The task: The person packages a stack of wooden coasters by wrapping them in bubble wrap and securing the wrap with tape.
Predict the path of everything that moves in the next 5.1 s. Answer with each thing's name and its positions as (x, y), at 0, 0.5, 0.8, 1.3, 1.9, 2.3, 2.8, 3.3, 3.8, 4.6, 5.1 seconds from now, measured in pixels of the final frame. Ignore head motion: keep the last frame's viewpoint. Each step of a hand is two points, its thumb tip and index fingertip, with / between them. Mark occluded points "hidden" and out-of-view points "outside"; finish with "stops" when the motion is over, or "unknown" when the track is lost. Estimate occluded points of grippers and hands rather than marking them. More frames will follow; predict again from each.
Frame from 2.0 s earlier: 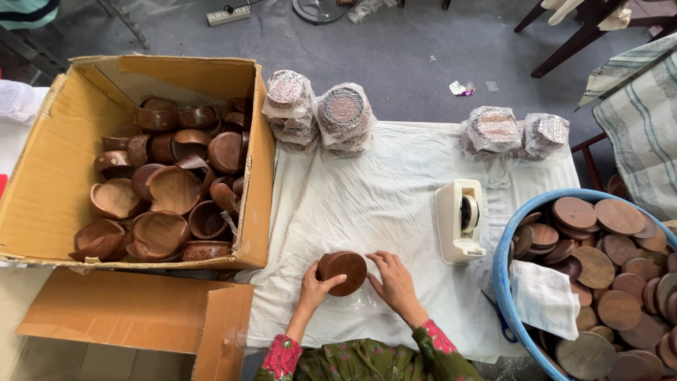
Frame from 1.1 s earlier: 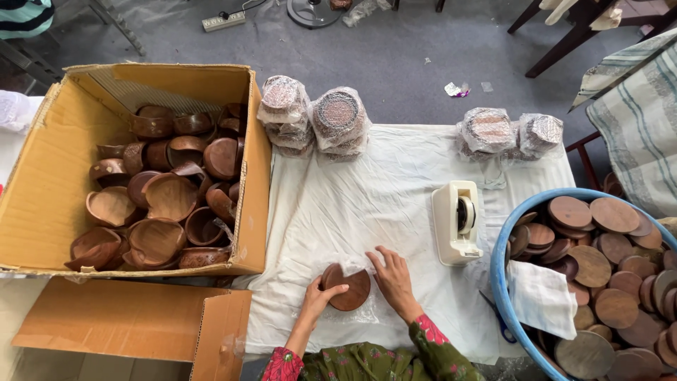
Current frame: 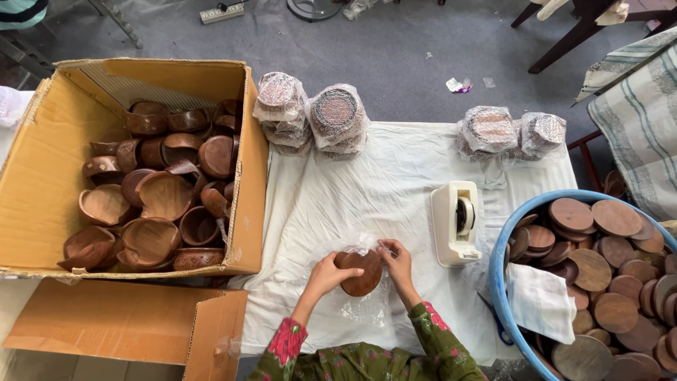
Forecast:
stack of round wooden coasters: (358, 271) (367, 264) (366, 263) (368, 247) (370, 248) (366, 260) stops
clear bubble wrap sheet: (359, 278) (363, 271) (363, 270) (368, 261) (370, 261) (365, 267) stops
left hand: (360, 272)/(342, 257) (367, 263)/(361, 246) (365, 262)/(367, 244) (369, 245)/(365, 226) (357, 259)/(343, 239) (331, 250)/(320, 233) (341, 241)/(344, 226) (329, 246)/(337, 240) (348, 242)/(356, 231) (337, 249)/(346, 243) (355, 312)/(358, 279)
right hand: (379, 247)/(379, 241) (389, 246)/(391, 241) (391, 246)/(392, 245) (404, 242)/(403, 243) (414, 237)/(411, 237) (397, 245)/(407, 228) (391, 250)/(394, 247) (391, 268)/(398, 248) (375, 253)/(374, 248) (390, 264)/(383, 253) (377, 287)/(383, 261)

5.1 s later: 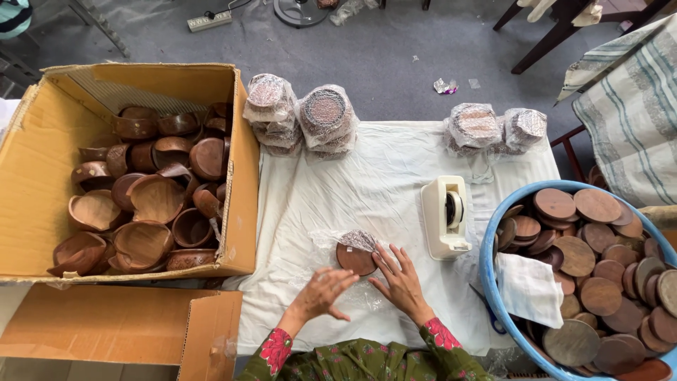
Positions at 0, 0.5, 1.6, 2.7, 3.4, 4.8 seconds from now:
left hand: (350, 305)/(351, 272) (348, 279)/(353, 274) (360, 262)/(361, 250) (320, 265)/(312, 260) (301, 243)/(294, 237) (362, 271)/(365, 246)
right hand: (370, 279)/(375, 253) (362, 274)/(366, 246) (367, 266)/(369, 252) stops

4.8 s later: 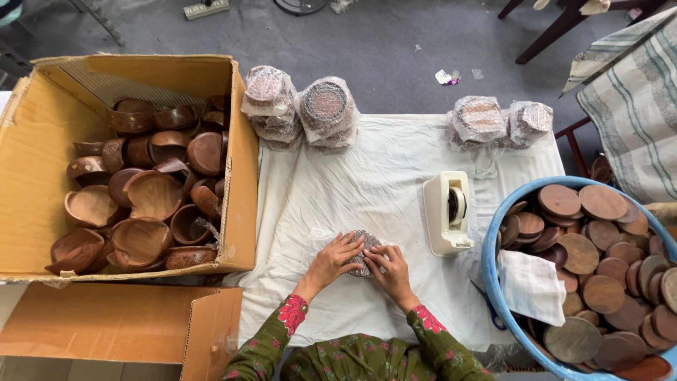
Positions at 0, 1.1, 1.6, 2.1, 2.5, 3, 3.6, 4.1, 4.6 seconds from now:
piece of clear tape: hidden hidden hidden hidden hidden (463, 248) (463, 250) (462, 253) (400, 275)
right hand: (366, 261)/(365, 251) (367, 266)/(365, 257) (407, 243)/(410, 233) (453, 232)/(467, 221) (461, 227)/(475, 219) (464, 252)/(472, 248) (459, 252)/(467, 257) (459, 256)/(465, 259) (399, 277)/(409, 269)

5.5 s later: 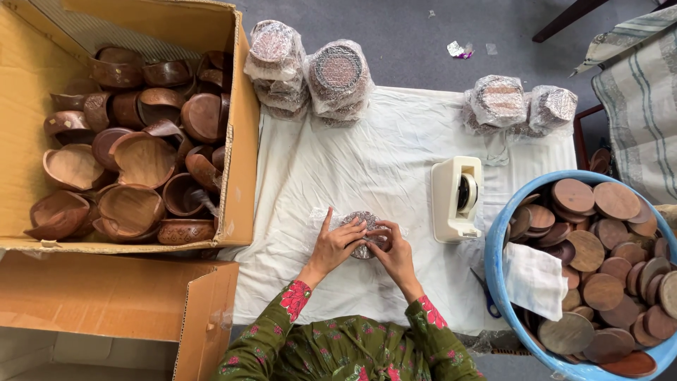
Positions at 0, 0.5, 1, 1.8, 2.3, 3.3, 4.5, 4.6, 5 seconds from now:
left hand: (363, 243)/(365, 232) (363, 241)/(366, 231) (363, 241)/(365, 231) (363, 241)/(365, 230) (365, 241)/(366, 231) (349, 255)/(341, 247) (360, 290)/(361, 285) stops
right hand: (369, 244)/(379, 224) (368, 242)/(381, 214) (370, 237)/(382, 212) (373, 220)/(387, 210) (374, 221)/(382, 214) (376, 218)/(373, 213) (390, 281)/(389, 274) (392, 282)/(390, 274) (384, 280)/(379, 266)

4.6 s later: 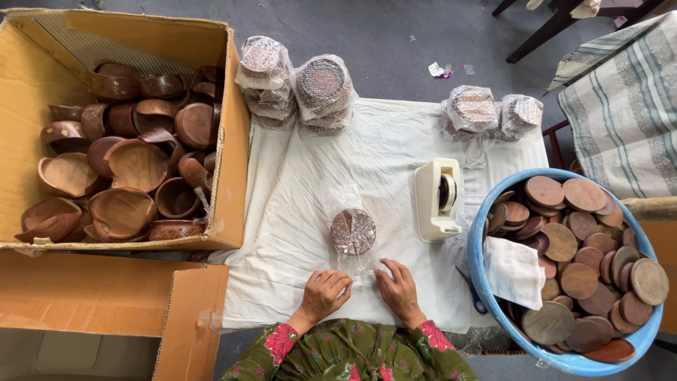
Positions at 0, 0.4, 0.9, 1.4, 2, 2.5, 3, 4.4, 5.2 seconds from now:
left hand: (349, 285)/(349, 280) (350, 284)/(351, 279) (357, 285)/(330, 258) (351, 282)/(333, 259) (346, 270)/(340, 257) (349, 275)/(343, 263) (353, 259)/(357, 238) (348, 283)/(359, 275) (348, 276)/(354, 267)
right hand: (379, 277)/(377, 269) (372, 275)/(367, 261) (381, 262)/(389, 254) (384, 271)/(390, 259) (365, 272)/(367, 259) (359, 271)/(366, 263) (364, 279)/(368, 274) (380, 295)/(376, 282) (377, 277)/(369, 263)

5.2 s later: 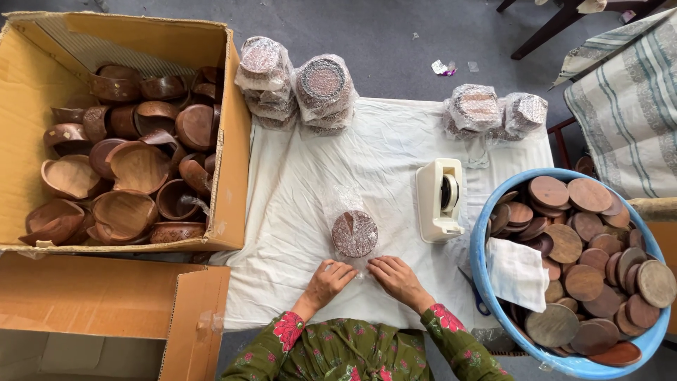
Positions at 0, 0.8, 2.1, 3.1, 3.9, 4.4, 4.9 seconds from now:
left hand: (348, 278)/(355, 269) (354, 272)/(354, 265) (353, 270)/(356, 263) (354, 259)/(356, 247) (355, 259)/(352, 236) stops
right hand: (378, 278)/(369, 264) (367, 275)/(367, 263) (369, 277)/(361, 259) (365, 257)/(362, 248) (359, 237)/(367, 229) (366, 252)/(364, 235) (362, 239)/(363, 231)

